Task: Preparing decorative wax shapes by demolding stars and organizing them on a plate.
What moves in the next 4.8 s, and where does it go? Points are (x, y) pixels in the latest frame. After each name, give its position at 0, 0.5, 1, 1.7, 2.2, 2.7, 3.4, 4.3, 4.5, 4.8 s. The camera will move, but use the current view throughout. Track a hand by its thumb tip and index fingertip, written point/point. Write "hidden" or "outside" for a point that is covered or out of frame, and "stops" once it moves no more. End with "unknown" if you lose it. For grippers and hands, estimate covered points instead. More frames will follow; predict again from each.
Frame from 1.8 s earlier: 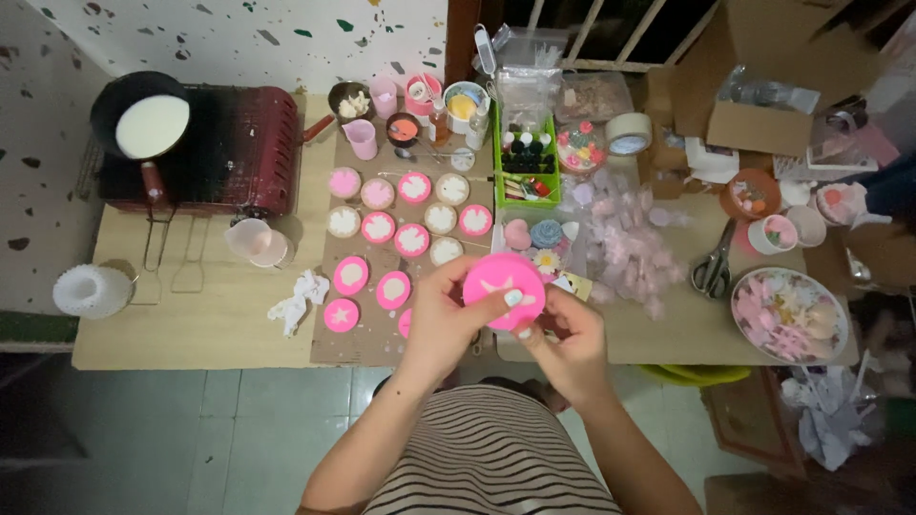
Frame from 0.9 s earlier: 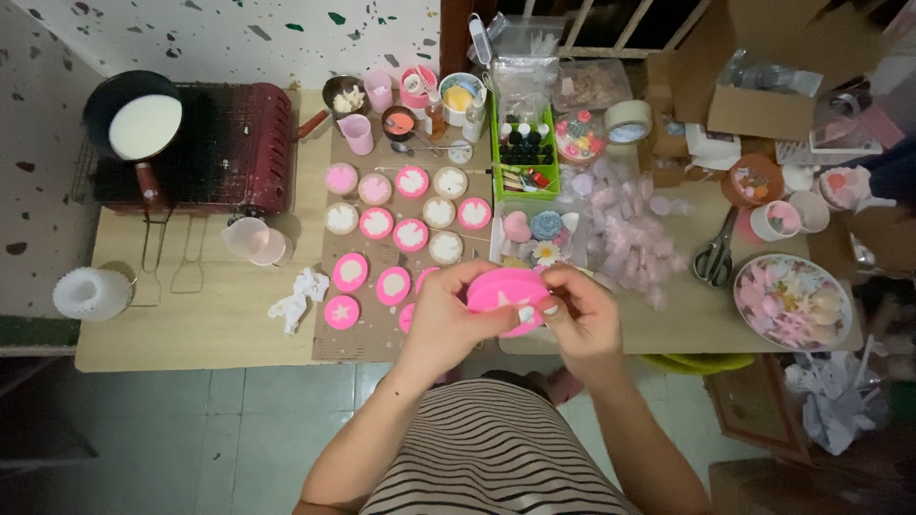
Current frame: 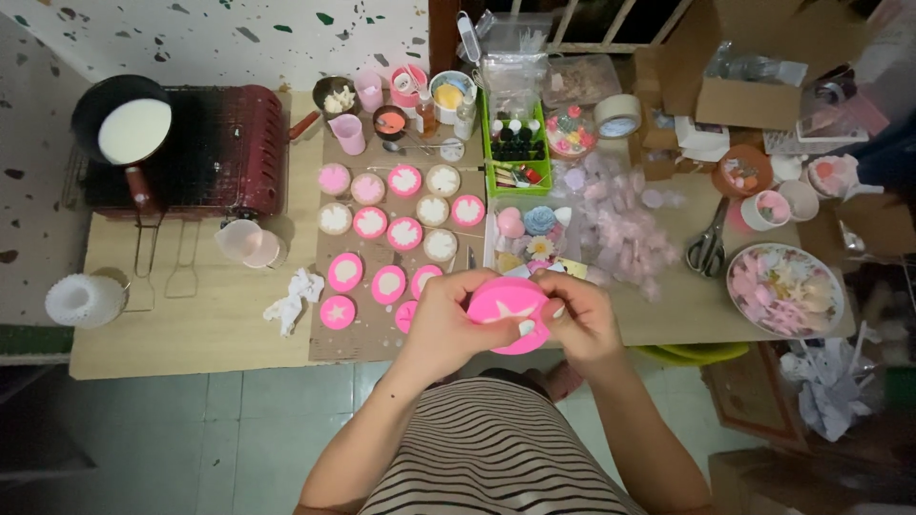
pink round starfish mold: (508, 315) (511, 315) (520, 301) (525, 308) (519, 304) (517, 295) (528, 294) (529, 323) (519, 315) (485, 284)
white wax starfish: (510, 313) (511, 312) (521, 303) (528, 314) (519, 308) (518, 296) (528, 300) (532, 296) (544, 279) (539, 277)
left hand: (518, 327)/(516, 303) (521, 320)/(515, 298) (503, 294)/(510, 289) (486, 277)/(510, 287) (482, 268)/(510, 278) (516, 324)/(510, 273) (515, 328)/(505, 244) (505, 345)/(525, 287) (496, 344)/(511, 285) (476, 318)/(468, 257)
right hand: (544, 305)/(531, 300) (542, 301)/(540, 298) (555, 298)/(542, 285) (563, 310)/(535, 284) (542, 327)/(543, 294) (539, 321)/(558, 283) (547, 311)/(553, 291) (564, 309)/(551, 287) (561, 285)/(557, 266) (560, 275)/(553, 265)

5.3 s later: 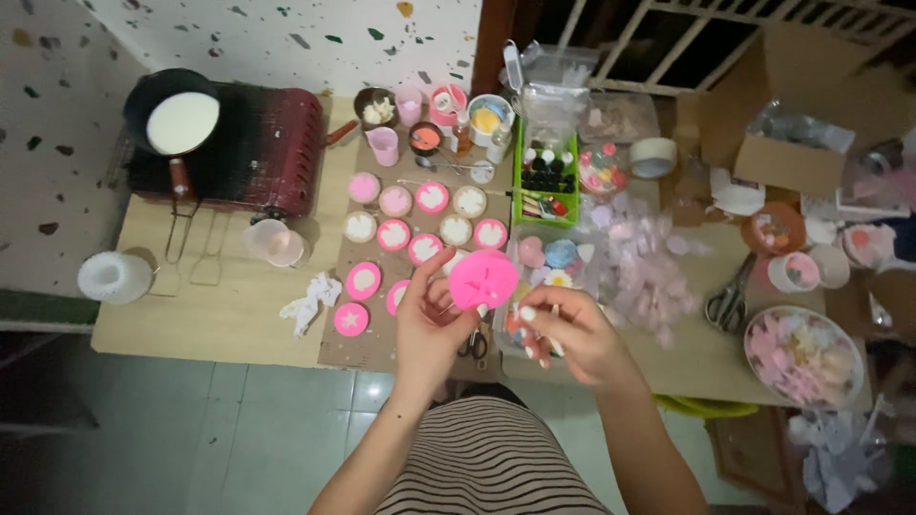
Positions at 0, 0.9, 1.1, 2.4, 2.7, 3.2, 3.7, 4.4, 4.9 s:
pink round starfish mold: (482, 280) (449, 284) (406, 243) (336, 261) (381, 296) (374, 346) (372, 346) (407, 347) (407, 347)
white wax starfish: (532, 318) (491, 319) (448, 283) hidden hidden hidden hidden hidden hidden
pink round starfish mold: (351, 319) (351, 319) (351, 319) (351, 319) (351, 319) (345, 327) (338, 312) (355, 298) (401, 328)
white wax starfish: (351, 319) (351, 319) (351, 319) (351, 319) (349, 322) (345, 328) (338, 311) (354, 298) (402, 325)
left hand: (482, 311)/(455, 250) (444, 312)/(421, 256) (402, 270)/(378, 224) (331, 282)/(324, 262) (365, 311)/(359, 291) (342, 333)/(327, 314) (332, 314)/(329, 306) (350, 305)/(350, 275) (397, 344)/(411, 304)
right hand: (532, 307)/(522, 316) (464, 300)/(464, 310) (430, 265)/(426, 265) (400, 190)/(402, 195) (398, 305)/(394, 300) (385, 343)/(382, 332) (383, 349)/(380, 335) (393, 308)/(393, 294) (431, 338)/(426, 333)

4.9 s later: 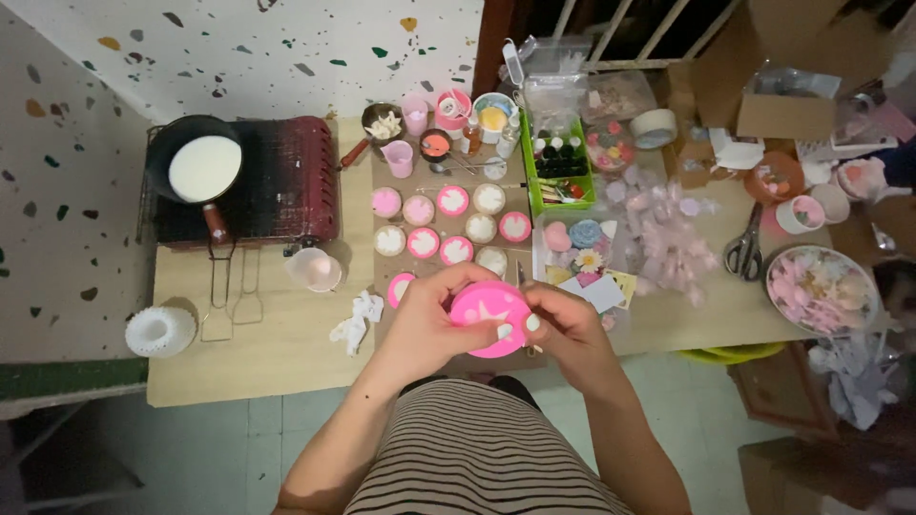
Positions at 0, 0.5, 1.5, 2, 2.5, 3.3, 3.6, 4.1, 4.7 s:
pink round starfish mold: (490, 319) (495, 296) (503, 296) (509, 326) (508, 307) (513, 334) (508, 305) (514, 332) (509, 313)
white wax starfish: (491, 316) (494, 294) (504, 293) (512, 325) (508, 304) (513, 330) (509, 301) (513, 331) (506, 313)
left hand: (496, 333)/(499, 294) (502, 308)/(500, 279) (511, 309)/(511, 287) (517, 340)/(512, 324) (521, 319)/(518, 295) (519, 348)/(519, 324) (517, 318)/(519, 292) (517, 345)/(520, 322) (515, 325)/(513, 302)
right hand: (525, 322)/(513, 320) (516, 326)/(518, 305) (519, 325)/(522, 305) (541, 331)/(532, 325) (530, 331)/(529, 317) (544, 338)/(535, 335) (520, 334)/(526, 318) (537, 345)/(536, 335) (531, 336)/(534, 317)

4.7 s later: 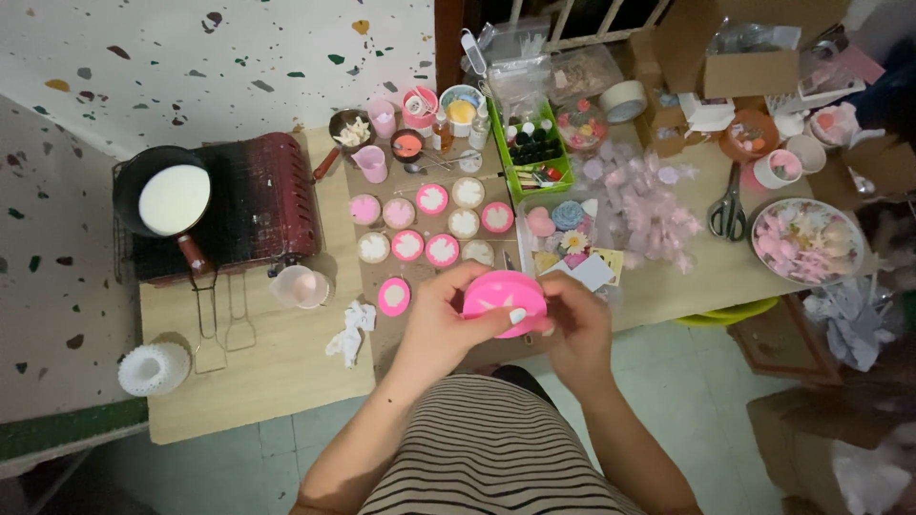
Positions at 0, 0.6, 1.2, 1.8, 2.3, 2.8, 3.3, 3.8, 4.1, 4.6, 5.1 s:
pink round starfish mold: (504, 303) (512, 310) (509, 313) (515, 286) (517, 305) (508, 287) (501, 306) (501, 308) (498, 302) (491, 303) (475, 300)
white wax starfish: (501, 303) (515, 310) (509, 317) (515, 290) (520, 309) (506, 289) (498, 309) (499, 311) (498, 307) (495, 305) (476, 304)
left hand: (511, 314)/(506, 290) (505, 316)/(505, 294) (479, 279)/(489, 292) (508, 321)/(507, 281) (504, 333)/(507, 306) (497, 319)/(501, 288) (466, 277)/(489, 290) (465, 278)/(495, 290) (464, 275)/(493, 286) (462, 275)/(483, 287) (451, 277)/(469, 284)
right hand: (529, 323)/(530, 303) (547, 301)/(534, 295) (542, 323)/(531, 301) (534, 308)/(534, 294) (558, 299)/(537, 288) (548, 303)/(537, 278) (532, 325)/(530, 288) (531, 325)/(551, 277) (524, 319)/(541, 286) (515, 320)/(520, 296) (486, 327)/(494, 297)

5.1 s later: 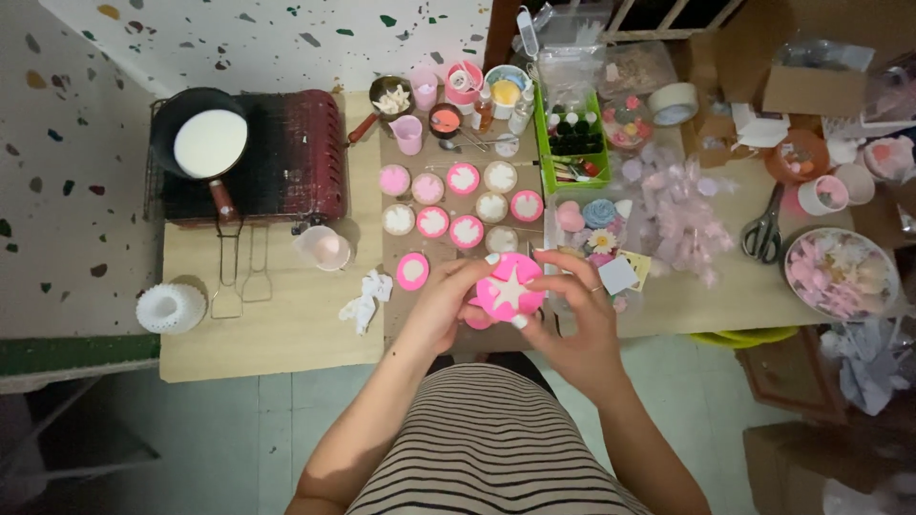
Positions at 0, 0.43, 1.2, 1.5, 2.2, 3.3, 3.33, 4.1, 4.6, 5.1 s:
pink round starfish mold: (510, 286) (490, 278) (405, 296) (411, 323) hidden (399, 312) stops
white wax starfish: (510, 290) (496, 286) (443, 282) (486, 283) (448, 278) (742, 274) (752, 273) (829, 291) hidden hidden
left hand: (487, 261)/(503, 270) (472, 266)/(485, 268) (399, 296)/(408, 296) (405, 318)/(406, 316) (429, 273)/(443, 263) (676, 260)/(683, 258) (670, 261)/(675, 259) (444, 305)/(438, 303) (426, 336)/(426, 337) (388, 339)/(383, 342)
right hand: (518, 314)/(531, 285) (490, 307)/(507, 274) (444, 292)/(453, 274) (483, 290)/(488, 275) (460, 288)/(461, 271) (766, 283)/(765, 276) (776, 286)/(775, 279) (839, 296)/(842, 291) (775, 281)/(780, 278) (502, 296)/(504, 287)

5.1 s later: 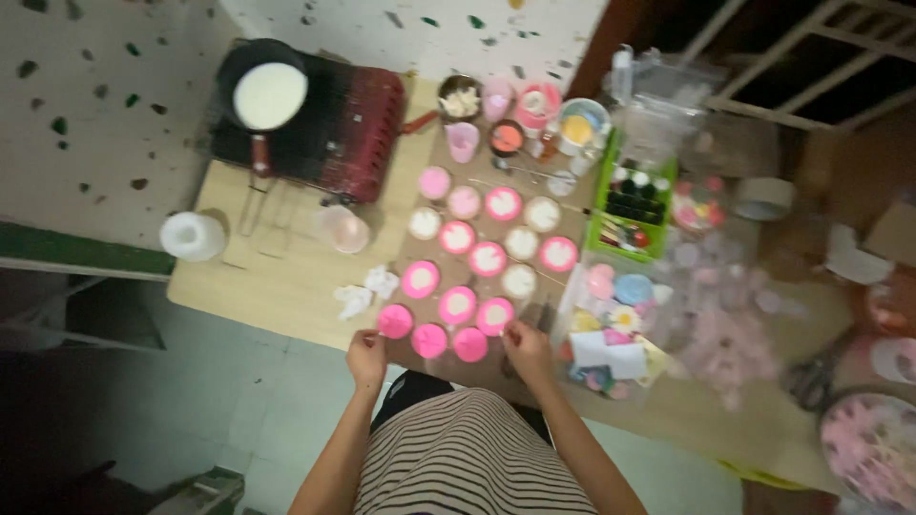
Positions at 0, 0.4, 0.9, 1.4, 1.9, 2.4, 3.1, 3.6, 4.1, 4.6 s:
pink oval mold with white wax: (457, 305) (449, 298) (408, 289) (425, 297) (430, 297) (457, 280) stops
pink oval mold with white wax: (495, 316) (495, 316) (495, 316) (499, 311) (503, 306) (506, 302) stops
left hand: (379, 334)/(374, 335) (385, 326)/(383, 326) (417, 286)/(425, 280) (430, 296)/(440, 281) (431, 294)/(443, 279) (461, 278)/(453, 272) (459, 296)/(456, 266) (449, 286)/(454, 261) (482, 265)/(498, 269) (570, 371)/(600, 332)
right hand: (502, 334)/(507, 325) (434, 318)/(468, 276) (426, 315)/(451, 268) (460, 309)/(462, 295) (463, 310)/(465, 296) (512, 307)/(528, 295) (477, 309)/(519, 280) (523, 301)/(525, 299) (473, 304)/(484, 281) (589, 318)/(568, 298)

